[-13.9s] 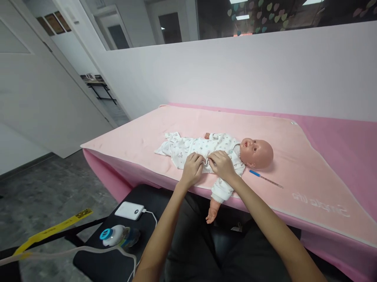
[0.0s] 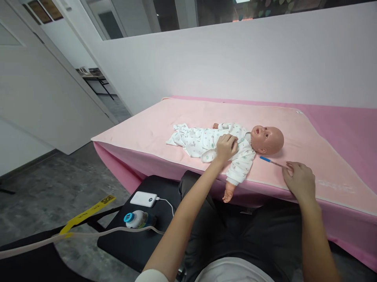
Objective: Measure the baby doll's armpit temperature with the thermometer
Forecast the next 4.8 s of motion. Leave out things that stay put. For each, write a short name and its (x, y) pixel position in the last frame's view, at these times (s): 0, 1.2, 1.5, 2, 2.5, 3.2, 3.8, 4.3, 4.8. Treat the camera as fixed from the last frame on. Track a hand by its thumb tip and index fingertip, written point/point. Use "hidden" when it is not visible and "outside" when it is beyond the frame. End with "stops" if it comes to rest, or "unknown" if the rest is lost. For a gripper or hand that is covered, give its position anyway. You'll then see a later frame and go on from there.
glass thermometer with blue cap: (276, 163) hidden hidden (283, 139) (279, 153) (275, 166) stops
left hand: (234, 141)/(237, 142) (241, 145)/(243, 142) (242, 145)/(243, 142) (242, 145)/(242, 143) (242, 145)/(242, 143) (245, 140)/(242, 140) (241, 142)/(243, 141) (239, 139)/(241, 138) (238, 138)/(239, 138)
right hand: (282, 166)/(283, 163) (303, 117)/(294, 135) (313, 107)/(304, 131) (281, 121)/(285, 131) unknown

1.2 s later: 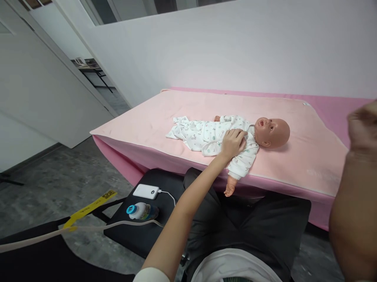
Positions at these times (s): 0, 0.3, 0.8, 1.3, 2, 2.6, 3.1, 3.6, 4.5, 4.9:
glass thermometer with blue cap: hidden hidden (291, 132) (285, 147) (279, 161) stops
left hand: (244, 139)/(246, 135) (244, 139)/(246, 135) (244, 139)/(245, 136) (244, 139)/(245, 136) (248, 134)/(245, 133) (244, 135)/(245, 134) (242, 132)/(244, 131) (241, 132)/(242, 132) (222, 133)/(225, 133) (231, 139)/(231, 138)
right hand: (316, 106)/(304, 127) (330, 95)/(317, 123) (291, 111)/(294, 123) unknown

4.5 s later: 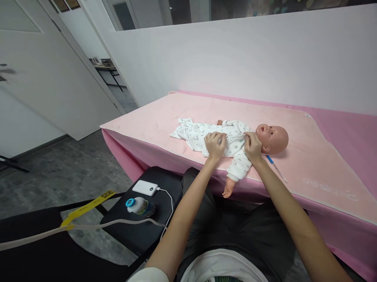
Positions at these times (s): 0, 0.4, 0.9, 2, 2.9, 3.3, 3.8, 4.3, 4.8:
left hand: (223, 135)/(226, 136) (231, 142)/(231, 142) (233, 141)/(234, 136) (231, 140)/(233, 139) (219, 136)/(220, 139) (215, 143)/(218, 144) (218, 142)/(221, 139) (217, 141)/(221, 141) (214, 142)/(220, 141)

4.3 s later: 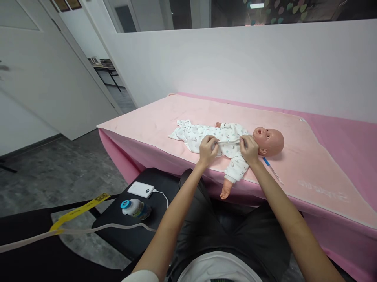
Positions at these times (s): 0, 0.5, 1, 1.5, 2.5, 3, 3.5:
left hand: (215, 143)/(219, 143) (212, 143)/(218, 143) (218, 132)/(221, 132) (240, 136)/(239, 137) (228, 122)/(227, 128) (227, 123)/(226, 128) unknown
right hand: (243, 140)/(239, 140) (242, 140)/(239, 140) (254, 160)/(250, 156) (274, 172)/(277, 173) (277, 173)/(277, 175) stops

